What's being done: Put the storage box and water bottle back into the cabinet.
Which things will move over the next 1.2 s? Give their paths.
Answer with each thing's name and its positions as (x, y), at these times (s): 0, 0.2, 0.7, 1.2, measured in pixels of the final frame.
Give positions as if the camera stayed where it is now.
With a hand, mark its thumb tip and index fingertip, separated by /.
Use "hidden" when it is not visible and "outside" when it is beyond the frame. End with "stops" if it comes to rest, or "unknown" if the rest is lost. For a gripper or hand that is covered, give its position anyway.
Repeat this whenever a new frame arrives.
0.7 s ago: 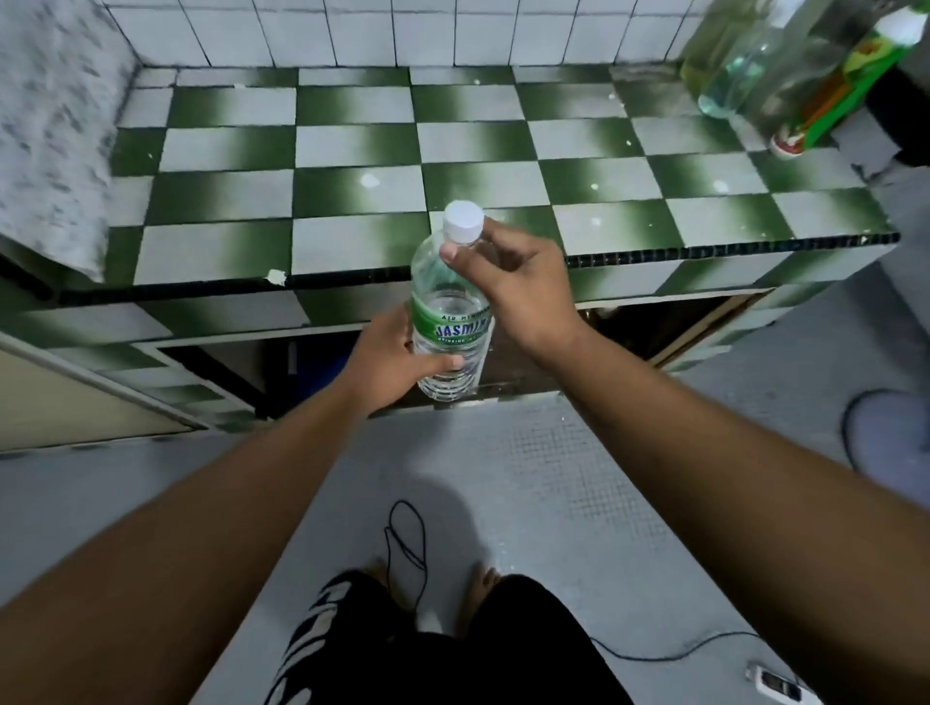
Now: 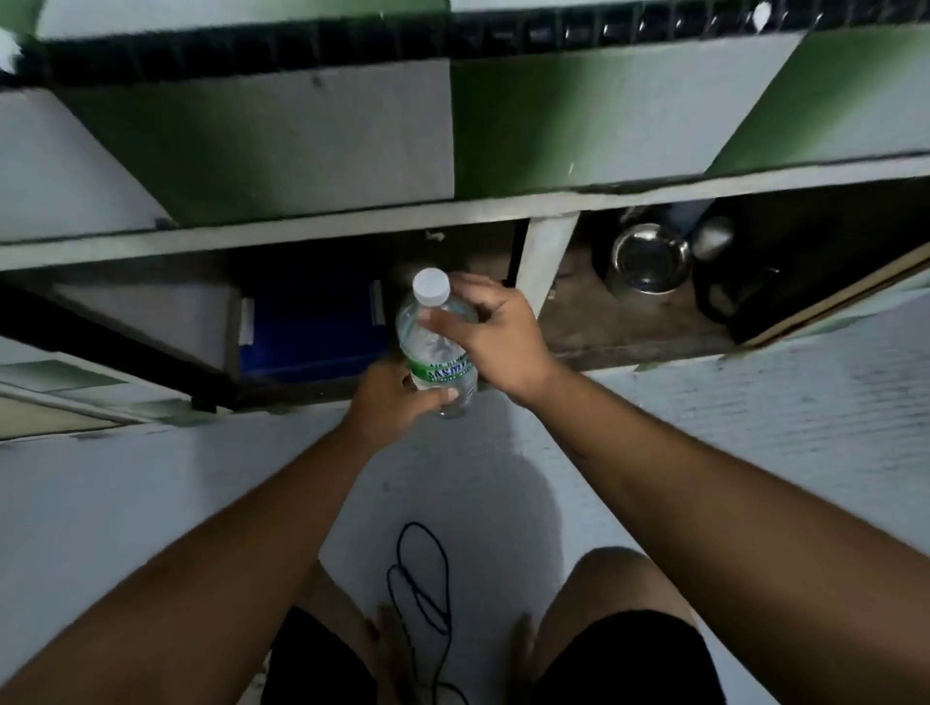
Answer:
clear water bottle with green label and white cap: (437, 346) (434, 325) (439, 292) (437, 290)
left hand: (452, 398)/(443, 359) (443, 367)/(432, 337) (443, 330)/(437, 302) (442, 331)/(437, 299)
right hand: (426, 314)/(430, 286) (425, 300)/(427, 283) (434, 269)/(439, 263) (429, 269)/(433, 255)

